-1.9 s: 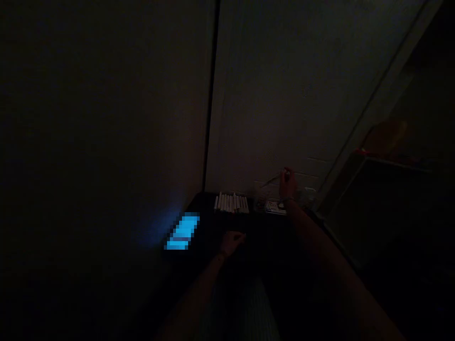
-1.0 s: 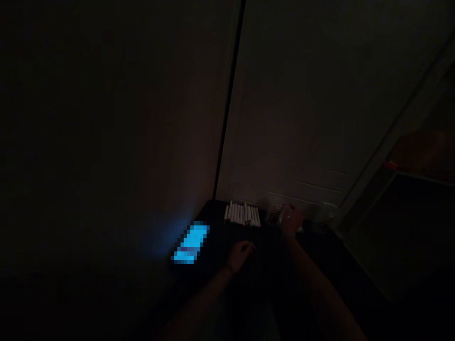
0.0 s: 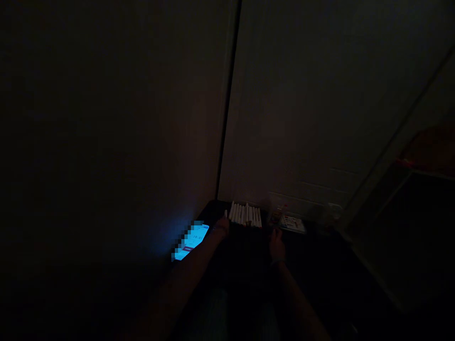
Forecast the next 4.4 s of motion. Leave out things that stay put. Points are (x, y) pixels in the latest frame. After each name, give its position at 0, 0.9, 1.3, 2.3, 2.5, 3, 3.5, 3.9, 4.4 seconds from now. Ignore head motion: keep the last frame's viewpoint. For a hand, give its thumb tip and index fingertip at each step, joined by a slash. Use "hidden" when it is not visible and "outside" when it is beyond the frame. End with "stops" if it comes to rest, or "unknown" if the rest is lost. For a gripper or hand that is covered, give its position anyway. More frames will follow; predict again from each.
white marker pen: (236, 219) (257, 236) (251, 236) (246, 239) (248, 239) (249, 237) stops
right hand: (274, 232)/(274, 230) (260, 239)/(255, 239) (255, 241)/(252, 247) (263, 239)/(259, 238) (263, 240)/(260, 239) (265, 239)/(261, 244) (267, 240)/(262, 246) stops

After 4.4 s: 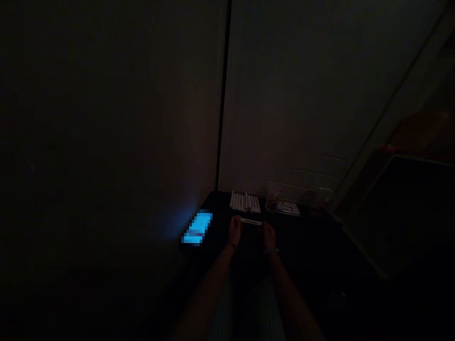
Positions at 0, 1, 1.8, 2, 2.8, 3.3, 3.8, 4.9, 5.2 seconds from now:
white marker pen: (251, 222) (251, 223) (249, 221) (250, 223) (250, 223) (247, 220) (240, 220) (254, 229) (254, 229)
left hand: (240, 219)/(242, 219) (240, 218)/(243, 218) (239, 218)/(240, 215) (240, 218)/(242, 219) (239, 217)/(242, 222) (238, 218)/(240, 218) (240, 218)/(240, 215) (256, 232)/(257, 225) (257, 232)/(258, 226)
right hand: (265, 223)/(261, 230) (265, 223)/(262, 231) (264, 223)/(260, 227) (265, 223)/(261, 226) (265, 223)/(260, 228) (262, 223)/(259, 229) (251, 229)/(250, 229) (257, 230)/(254, 222) (255, 229)/(252, 225)

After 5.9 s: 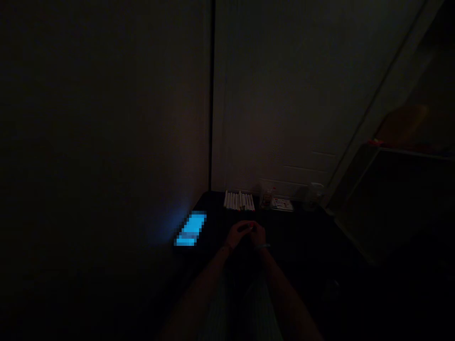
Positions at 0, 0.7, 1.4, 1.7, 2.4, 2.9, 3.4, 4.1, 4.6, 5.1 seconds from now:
white marker pen: (250, 228) (249, 229) (250, 229) (249, 228) (249, 229) (248, 228) (246, 221) (246, 215) (284, 174) hidden
right hand: (250, 229)/(247, 224) (250, 229)/(247, 225) (250, 229)/(247, 225) (249, 229)/(246, 225) (249, 228)/(246, 225) (247, 229)/(246, 223) (250, 224)/(251, 212) (251, 211)/(250, 206) (291, 171)/(296, 168) unknown

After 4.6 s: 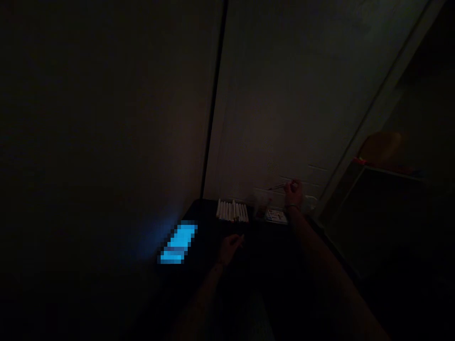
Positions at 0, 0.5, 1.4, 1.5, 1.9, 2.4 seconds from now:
left hand: (243, 238)/(245, 243) (242, 238)/(244, 245) (241, 236)/(238, 241) (237, 230)/(233, 236) (215, 214)/(214, 207) (212, 218)/(214, 212)

